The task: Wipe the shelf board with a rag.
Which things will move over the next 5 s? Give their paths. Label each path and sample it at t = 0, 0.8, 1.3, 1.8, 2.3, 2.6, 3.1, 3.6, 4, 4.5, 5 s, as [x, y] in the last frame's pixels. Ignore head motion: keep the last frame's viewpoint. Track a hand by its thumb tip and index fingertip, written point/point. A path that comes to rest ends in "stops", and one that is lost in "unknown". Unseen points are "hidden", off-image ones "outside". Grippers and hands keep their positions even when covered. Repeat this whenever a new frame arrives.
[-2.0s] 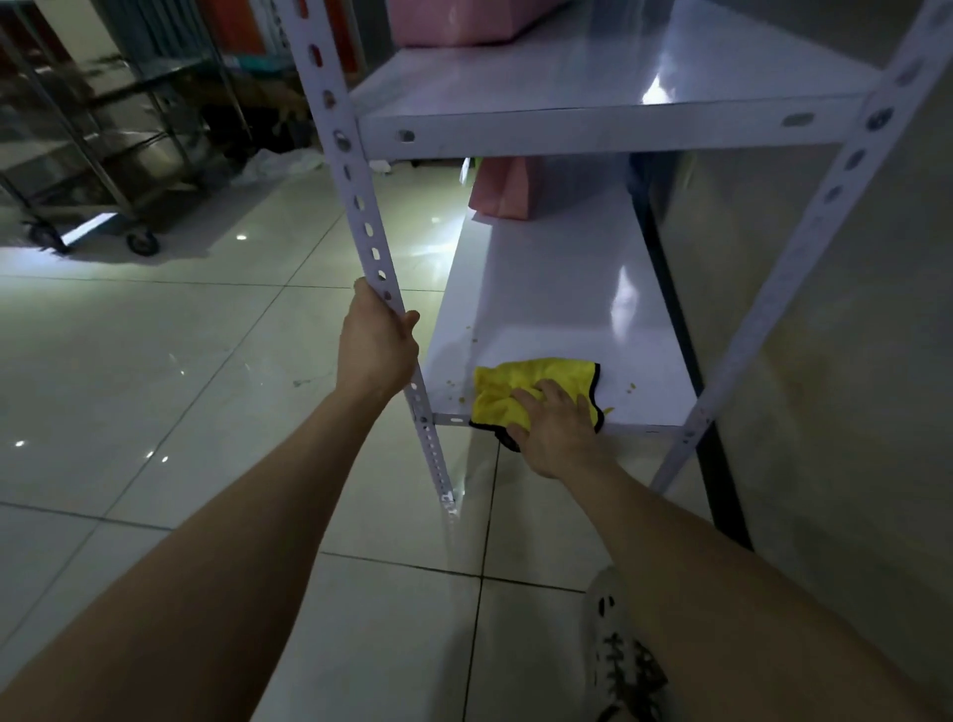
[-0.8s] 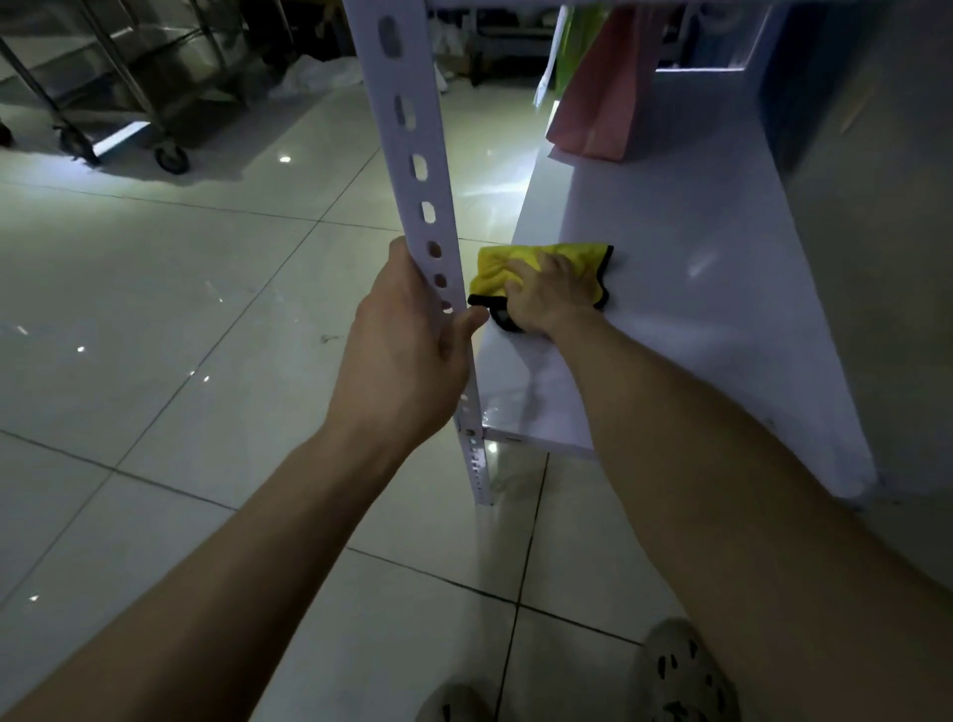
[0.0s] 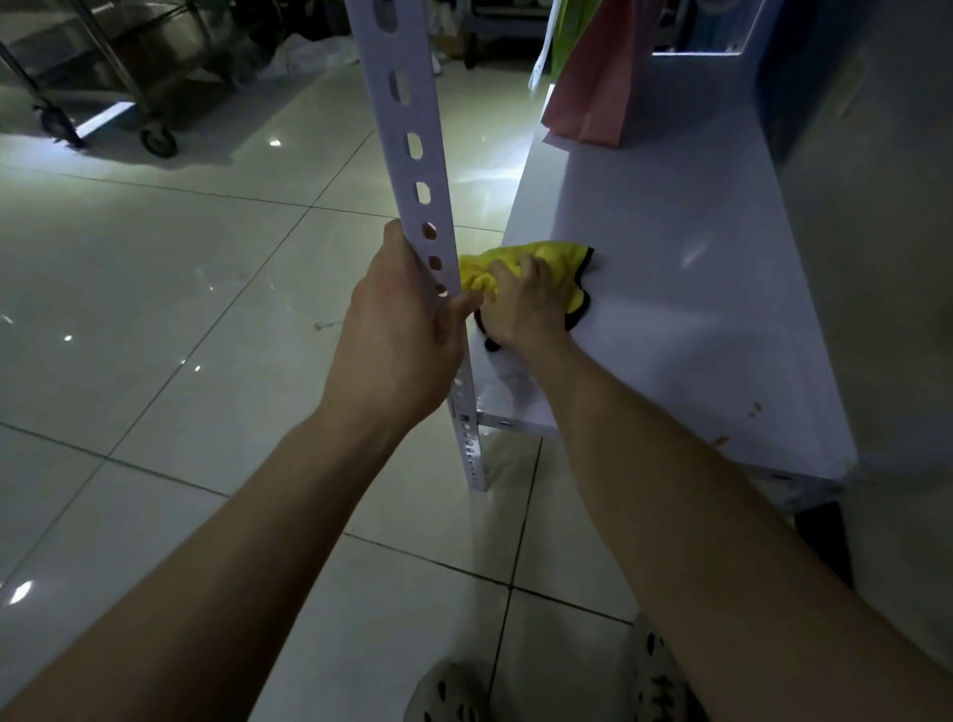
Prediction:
yellow rag with black trim: [526, 283] [725, 408] [745, 315] [738, 396] [604, 388] [626, 388] [612, 380] [608, 396] [553, 398] [541, 291] [537, 364]
left hand: [470, 292]/[436, 252] [574, 451]/[565, 403] [566, 487]/[612, 423] [553, 490]/[563, 448] [527, 408]/[554, 392] [592, 411]/[627, 357] [578, 412]/[593, 365] [543, 445]/[561, 435] [465, 335]/[392, 277] [474, 286]/[411, 210] [466, 294]/[416, 233]
right hand: [492, 299]/[494, 284] [685, 429]/[693, 401] [711, 321]/[720, 293] [695, 411]/[706, 385] [653, 403]/[627, 337] [671, 383]/[693, 378] [643, 406]/[652, 363] [607, 354]/[634, 361] [497, 399]/[512, 374] [506, 275]/[511, 268] [486, 373]/[482, 365]

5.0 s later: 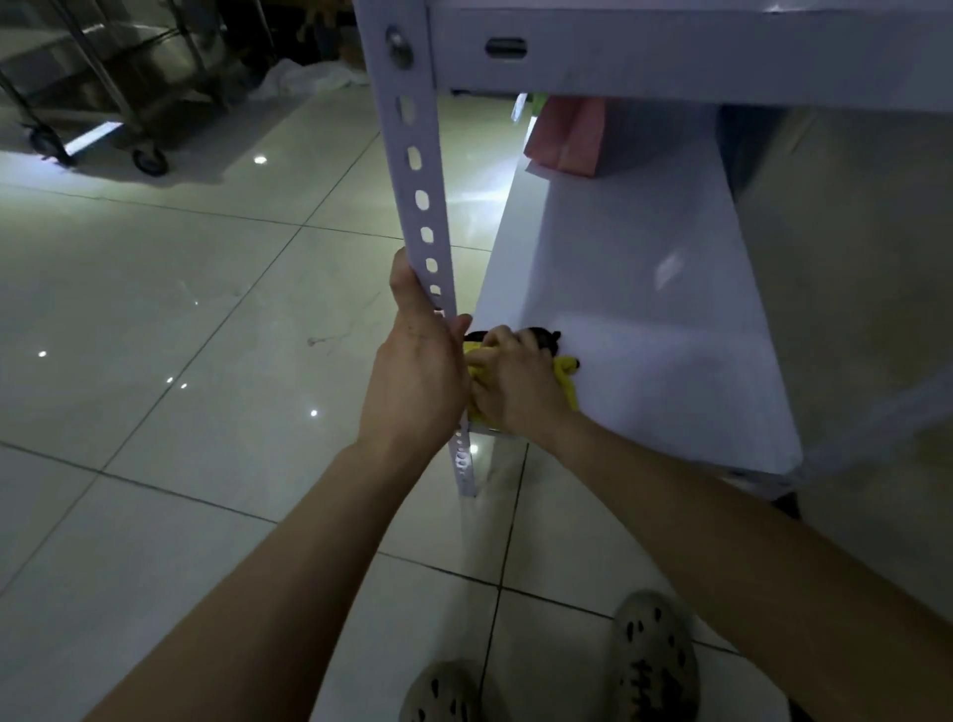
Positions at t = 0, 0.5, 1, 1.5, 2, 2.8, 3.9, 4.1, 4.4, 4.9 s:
yellow rag with black trim: [521, 375] [718, 408] [538, 315] [713, 406] [569, 341] [575, 349] stops
left hand: [458, 314]/[415, 262] [613, 422]/[593, 391] [566, 423]/[566, 382] [524, 430]/[516, 387] [506, 462]/[497, 411] [431, 664]/[424, 563] [68, 686]/[103, 635] outside unknown
right hand: [475, 383]/[471, 376] [699, 409]/[686, 385] [507, 322]/[505, 309] [672, 409]/[667, 391] [540, 356]/[529, 324] [510, 718]/[521, 582] [230, 591]/[265, 536] outside/[11, 448] unknown

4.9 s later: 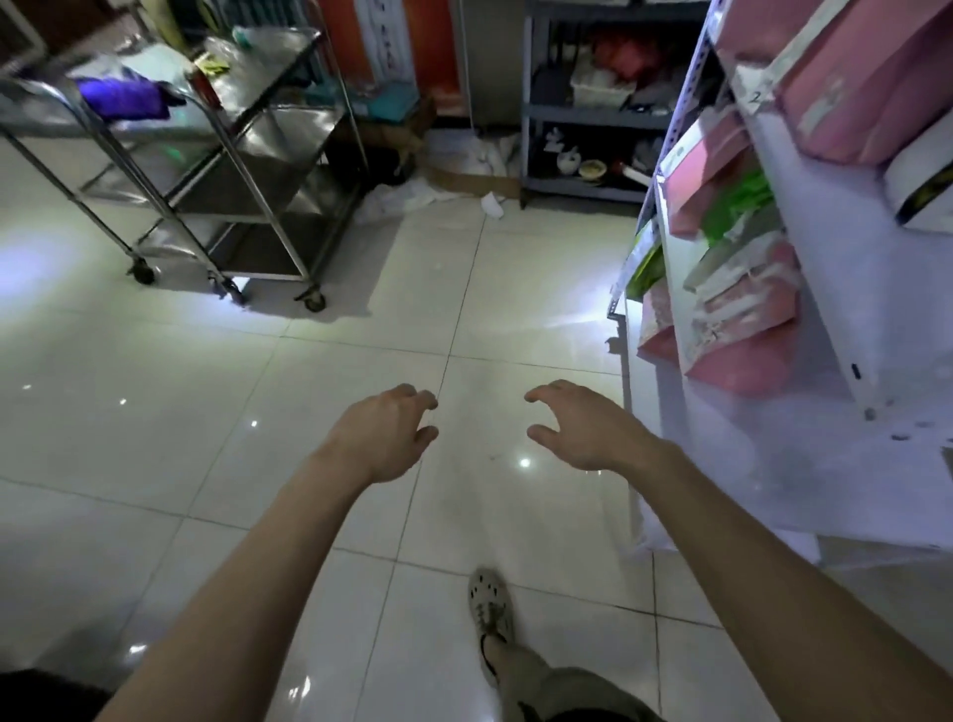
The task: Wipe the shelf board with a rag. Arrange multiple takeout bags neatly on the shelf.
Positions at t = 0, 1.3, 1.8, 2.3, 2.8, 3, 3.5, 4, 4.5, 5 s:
green takeout bag marked 14: hidden outside outside outside outside outside outside outside [947, 144] outside
left hand: [433, 424]/[432, 398] [663, 103]/[678, 102] outside outside outside outside outside outside [766, 147]/[770, 139] [882, 233]/[878, 217]
right hand: [532, 426]/[530, 393] [720, 138]/[739, 132] outside outside outside outside outside outside [757, 272]/[767, 243] [870, 382]/[933, 366]

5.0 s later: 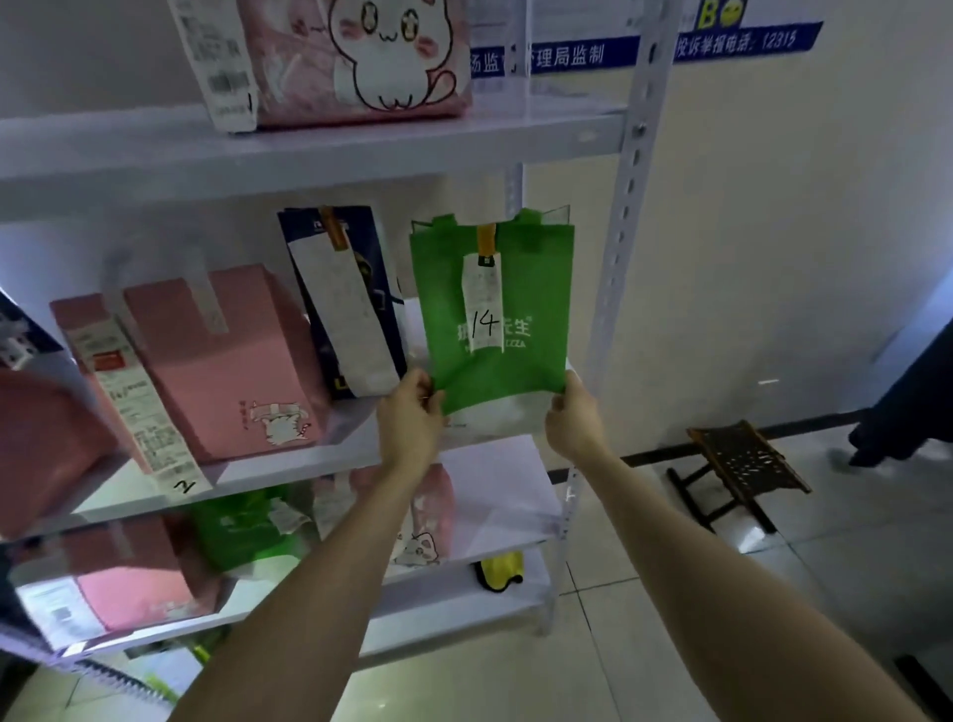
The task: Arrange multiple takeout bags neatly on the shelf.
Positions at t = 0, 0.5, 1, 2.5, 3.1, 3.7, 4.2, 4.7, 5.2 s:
pink cat-print bag marked 1: [335, 37] [335, 37] [335, 37] outside outside stops
pink cat-print bag marked 3: outside outside outside outside outside outside outside [337, 3] outside
left hand: [438, 398]/[434, 397] [376, 432]/[372, 425] [229, 356]/[224, 337] outside outside outside unknown
right hand: [566, 412]/[548, 386] [552, 473]/[555, 445] [384, 361]/[382, 337] outside outside outside outside [429, 196]/outside [582, 50]/outside

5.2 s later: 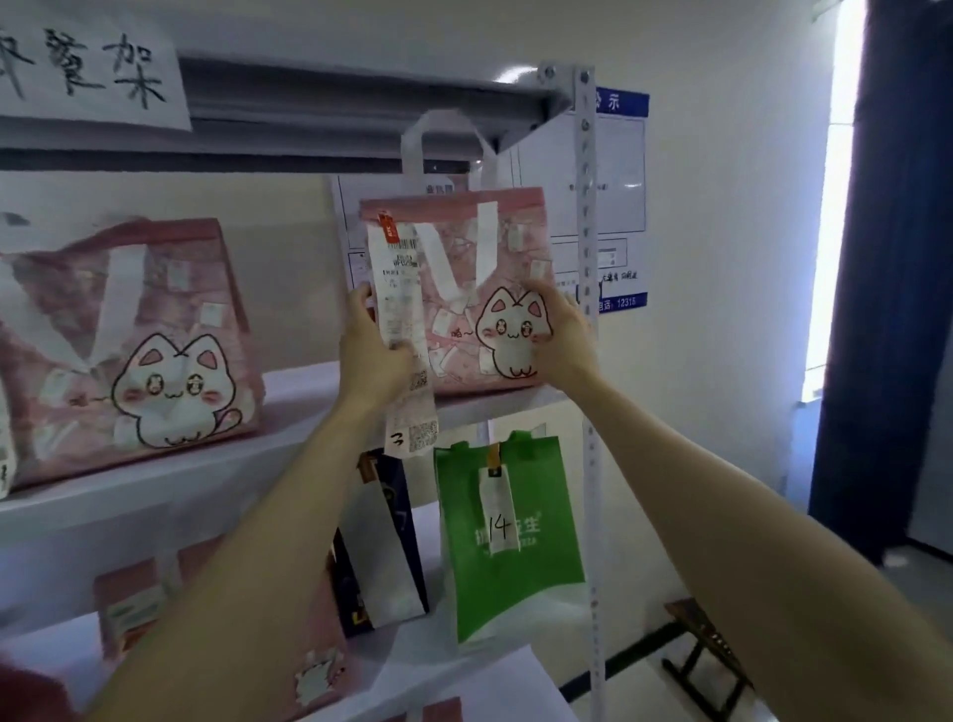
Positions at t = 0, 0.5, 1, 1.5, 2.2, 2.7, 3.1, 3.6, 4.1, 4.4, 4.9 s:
pink cat-print bag marked 1: [119, 350] [119, 350] [119, 350] outside outside stops
pink cat-print bag marked 3: [459, 295] [449, 303] [482, 301] stops
plain pink bag marked 2: [223, 633] [223, 633] [223, 633] [223, 633] [223, 633] [248, 641] outside [59, 363] [146, 343] [136, 340] [131, 365]
left hand: [405, 347]/[376, 290] [390, 362]/[349, 328] [35, 398]/outside outside outside outside outside outside [22, 458]/[24, 421] [20, 487]/[27, 427] outside
right hand: [549, 348]/[527, 287] [539, 335]/[539, 315] [209, 392]/[263, 327] outside [108, 612]/[139, 572] [318, 675]/[338, 642] outside [225, 409]/[259, 366] [264, 401]/[291, 390] [243, 410]/[290, 382] outside

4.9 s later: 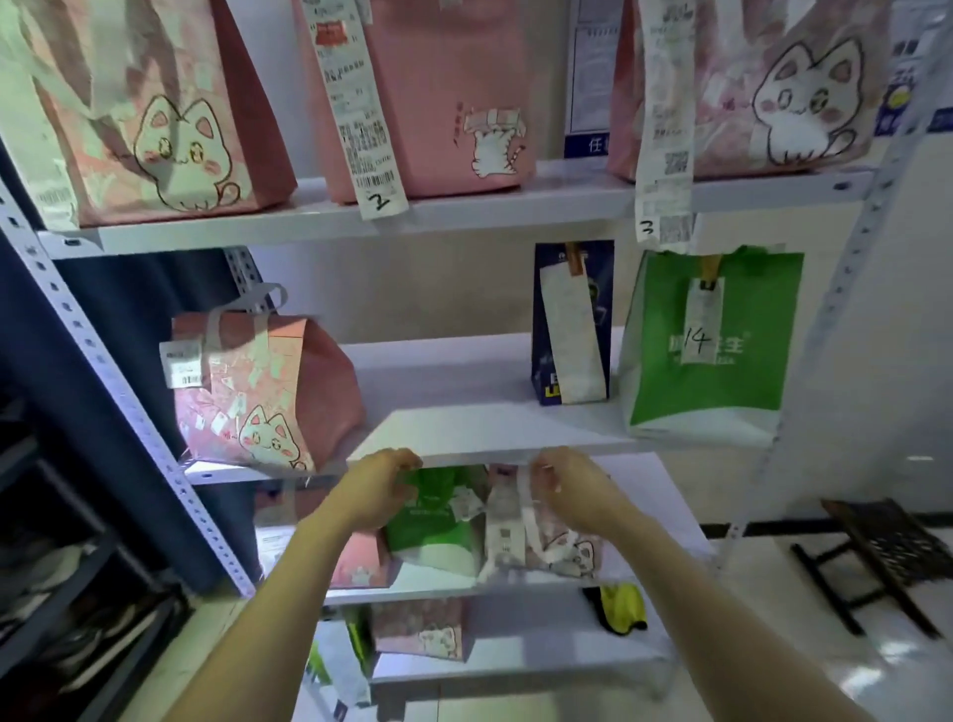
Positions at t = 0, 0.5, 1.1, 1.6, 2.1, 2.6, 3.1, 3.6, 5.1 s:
pink cat-print bag with small label: [264, 392] [264, 392] [258, 392] [392, 372] [434, 358] stops
dark blue paper bag with receipt: [572, 323] [572, 323] [572, 323] [572, 323] [572, 323] [570, 327] [578, 342] [554, 455] [256, 368]
left hand: [409, 487]/[418, 465] [274, 507]/[282, 484] [237, 449]/[161, 396] [353, 436]/[337, 389] [421, 349]/[413, 321] [560, 262]/[514, 236] [552, 298]/[541, 301] [507, 348]/[513, 347] [198, 376]/[202, 380]
right hand: [534, 481]/[530, 475] [389, 471]/[385, 461] [311, 400]/[319, 403] [465, 386]/[470, 395] [549, 368]/[558, 371] [626, 396]/[626, 392] [625, 409]/[623, 404] [608, 443]/[625, 431] [270, 384]/[277, 389]

